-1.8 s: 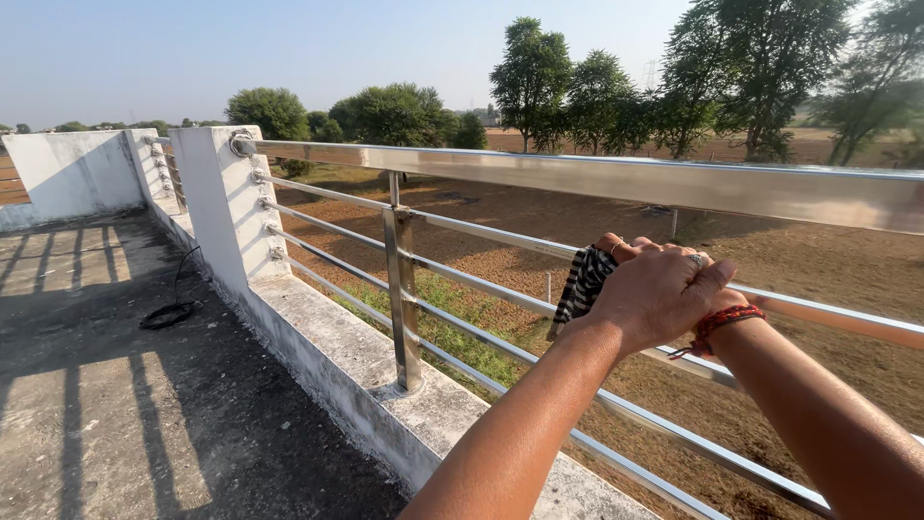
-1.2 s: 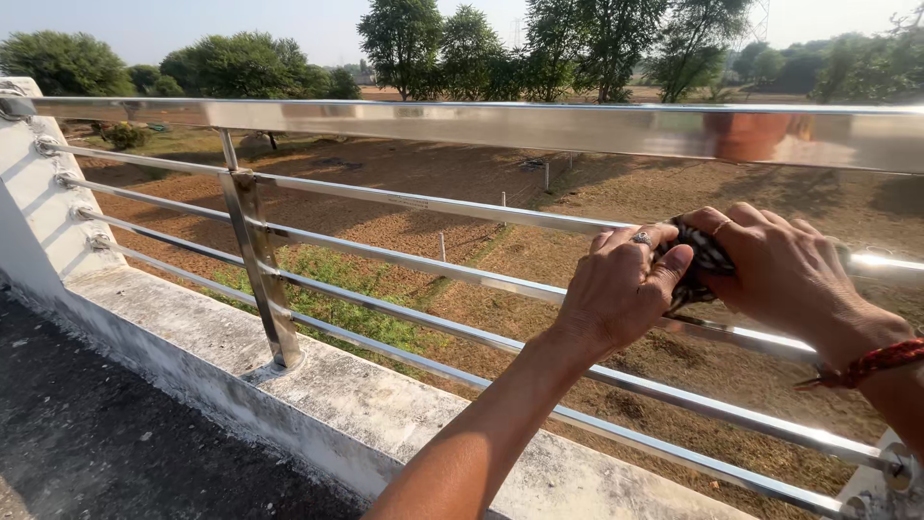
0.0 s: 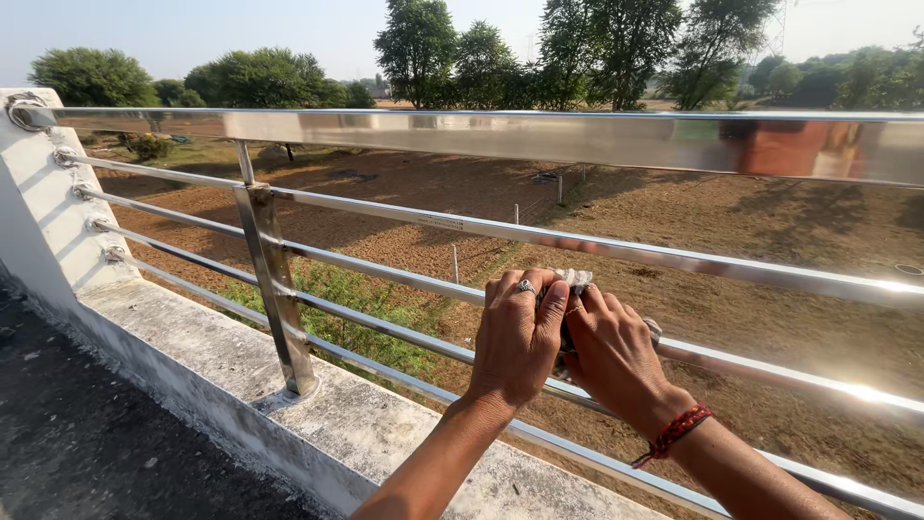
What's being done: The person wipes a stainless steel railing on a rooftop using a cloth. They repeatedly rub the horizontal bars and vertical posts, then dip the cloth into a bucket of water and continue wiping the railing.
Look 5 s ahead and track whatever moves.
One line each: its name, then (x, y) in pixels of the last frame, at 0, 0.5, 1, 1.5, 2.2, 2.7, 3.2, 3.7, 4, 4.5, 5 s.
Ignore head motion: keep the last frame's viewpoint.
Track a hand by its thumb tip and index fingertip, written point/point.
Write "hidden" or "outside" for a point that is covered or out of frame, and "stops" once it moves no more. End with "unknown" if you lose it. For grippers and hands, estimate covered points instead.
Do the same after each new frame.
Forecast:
black and white checkered cloth: (573, 306) (426, 263) (271, 232) (408, 312) (605, 332) outside (875, 502) (607, 462) (486, 394) (316, 266) (338, 311)
left hand: (562, 283)/(556, 282) (381, 232)/(380, 239) (320, 204)/(320, 226) (375, 227)/(374, 247) (748, 364)/(712, 346) outside (899, 460)/(824, 408) (618, 365)/(604, 352) (470, 321)/(465, 321) (342, 268)/(345, 279) (367, 274)/(373, 292)
right hand: (571, 344)/(569, 299) (362, 275)/(369, 257) (312, 224)/(303, 237) (360, 253)/(360, 254) (649, 351)/(645, 319) outside outside/(869, 462) (614, 418)/(616, 376) (466, 347)/(468, 328) (325, 284)/(328, 272) (358, 301)/(364, 293)

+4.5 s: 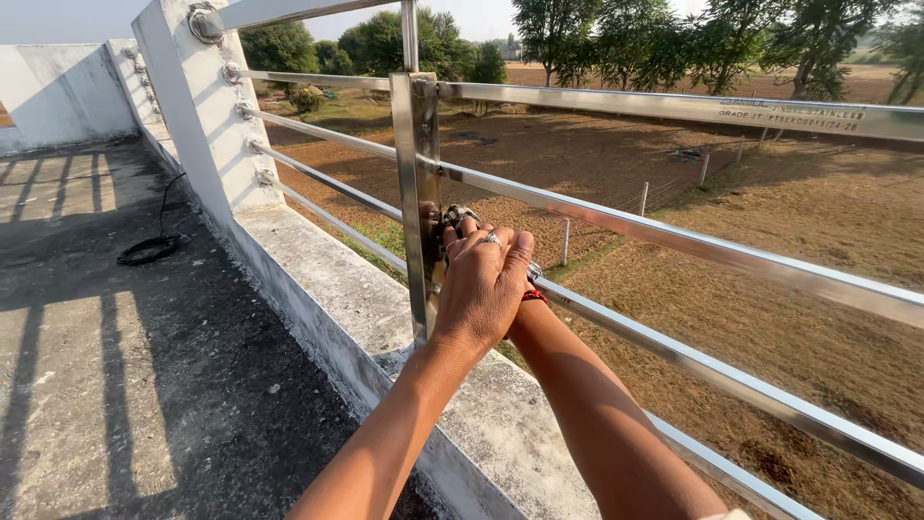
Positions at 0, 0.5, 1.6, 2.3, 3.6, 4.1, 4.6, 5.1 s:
black and white checkered cloth: (455, 227) (473, 285) outside outside outside outside outside outside
left hand: (524, 234)/(517, 250) (573, 247)/(565, 275) unknown
right hand: (463, 250)/(468, 236) (501, 277)/(506, 268) outside outside (795, 417)/(756, 406) outside outside outside

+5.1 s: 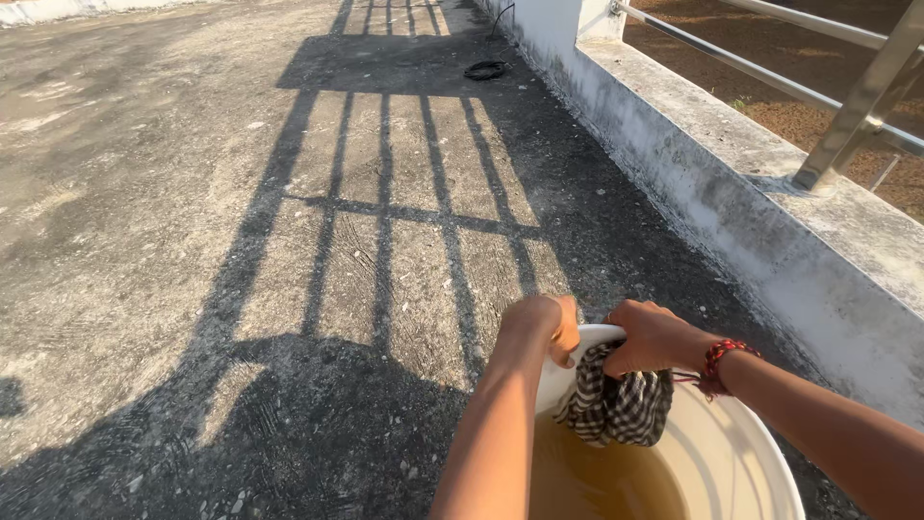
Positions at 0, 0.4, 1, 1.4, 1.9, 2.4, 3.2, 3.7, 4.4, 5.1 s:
black and white checkered cloth: (614, 402) (584, 340) (490, 173) (479, 156) (457, 161) (454, 173) (452, 230) (434, 245) (415, 228) (435, 98)
white plastic bucket: (642, 448) (590, 372) (481, 219) (492, 192) (469, 184) (440, 177) stops
left hand: (562, 351)/(556, 336) (509, 308)/(513, 283) (432, 130)/(436, 121) (428, 129)/(429, 124) (420, 163)/(396, 128) (453, 148)/(434, 135) (436, 157)/(436, 160) (429, 164)/(433, 164) (426, 145)/(426, 148) (421, 115)/(422, 114)
right hand: (616, 371)/(613, 344) (568, 305)/(557, 282) (479, 137)/(472, 118) (469, 130)/(455, 119) (450, 131)/(427, 110) (428, 137)/(415, 101) (432, 221)/(430, 216) (422, 239)/(419, 235) (403, 217)/(400, 212) (469, 29)/(471, 40)

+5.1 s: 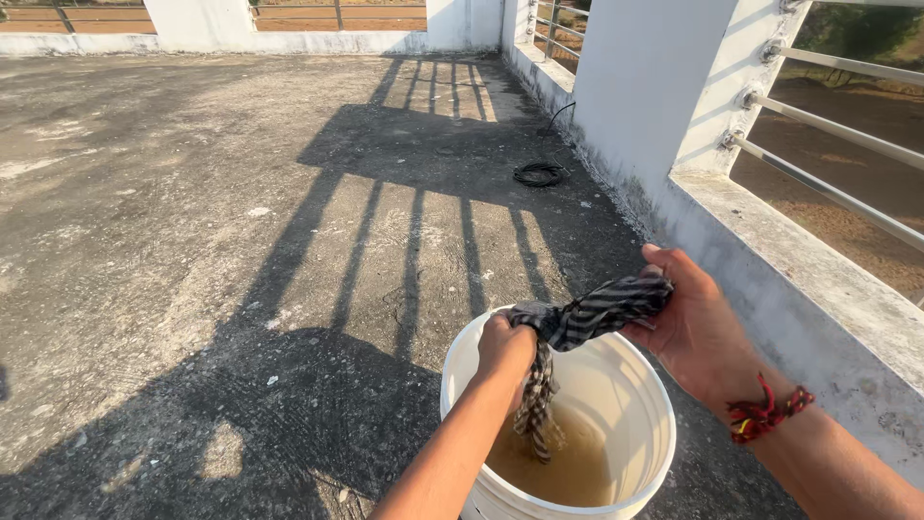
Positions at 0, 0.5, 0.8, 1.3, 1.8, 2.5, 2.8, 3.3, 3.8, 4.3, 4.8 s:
black and white checkered cloth: (566, 326) (558, 361) (568, 373) (600, 383) (557, 345) (542, 362) (532, 372) (517, 373) (772, 314) outside outside
left hand: (529, 332)/(527, 323) (546, 334)/(521, 303) (544, 336)/(548, 352) (617, 368)/(602, 348) (581, 319)/(564, 355) (543, 311)/(538, 330) (504, 300)/(506, 317) (506, 336)/(480, 303) (799, 333)/(730, 215) outside outside
right hand: (652, 253)/(651, 266) (568, 325)/(543, 326) (569, 325)/(564, 331) (573, 321)/(548, 335) (564, 322)/(534, 341) (544, 319)/(527, 334) (542, 323)/(527, 358) (527, 337)/(517, 346) (756, 275)/(726, 276) outside outside

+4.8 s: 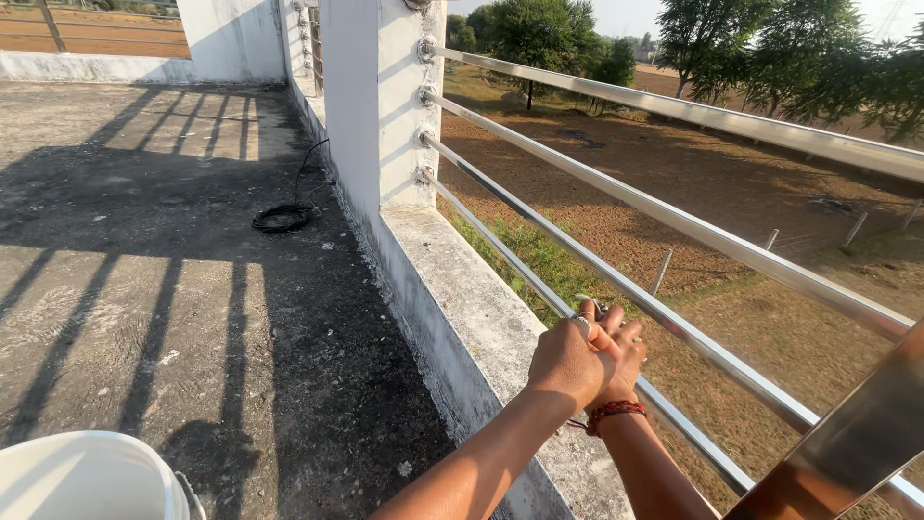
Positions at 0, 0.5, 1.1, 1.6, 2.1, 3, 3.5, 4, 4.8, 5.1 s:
black and white checkered cloth: (596, 311) (628, 334) (663, 360) (597, 328) (529, 240) (504, 243) (490, 245) (617, 350) (672, 302) (622, 276)
left hand: (615, 352)/(611, 359) (636, 302)/(645, 307) (618, 272)/(623, 274) (586, 266)/(588, 265) (519, 251)/(522, 258) (520, 239)/(522, 244) (513, 237)/(515, 244) (592, 266)/(588, 273) (606, 215)/(613, 222) (579, 201)/(590, 204)
right hand: (588, 365)/(598, 331) (612, 364)/(617, 346) (675, 369)/(688, 355) (581, 336)/(611, 292) (537, 251)/(541, 228) (518, 292)/(525, 272) (505, 259)/(520, 239) (625, 368)/(623, 319) (689, 321)/(707, 279) (638, 298)/(653, 265)

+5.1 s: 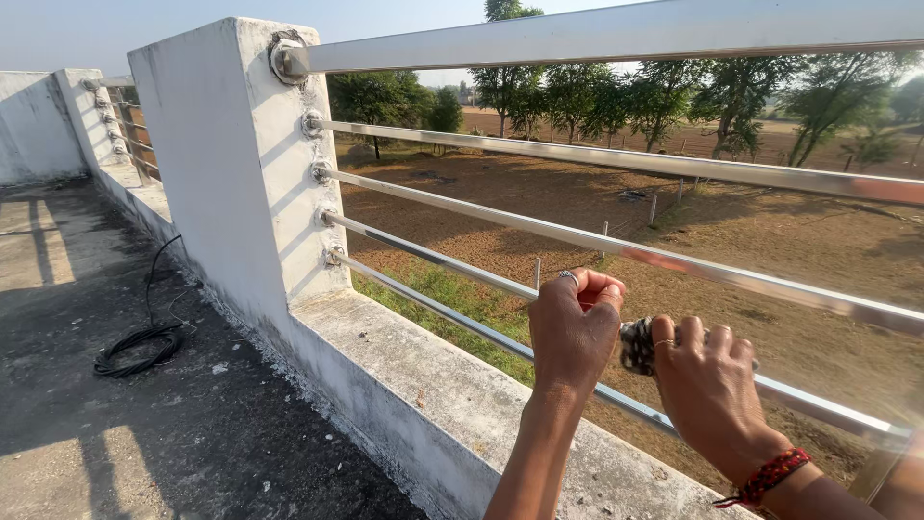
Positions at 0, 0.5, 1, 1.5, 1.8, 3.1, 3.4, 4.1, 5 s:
black and white checkered cloth: (640, 347) (462, 275) (591, 326) (764, 394) (768, 353) (718, 330) (671, 278) (470, 222) (535, 218)
left hand: (611, 288)/(620, 288) (545, 269)/(548, 269) (596, 272)/(601, 273) (723, 263)/(721, 269) (691, 262)/(691, 268) (682, 189)/(677, 208) (632, 195)/(637, 208) (618, 162)/(614, 179) (623, 188)/(618, 206)
right hand: (667, 369)/(670, 328) (450, 302)/(464, 288) (594, 336)/(601, 327) (795, 409)/(765, 355) (683, 380)/(692, 339) (771, 339)/(730, 287) (700, 289)/(692, 225) (482, 233)/(489, 204) (572, 262)/(585, 238)

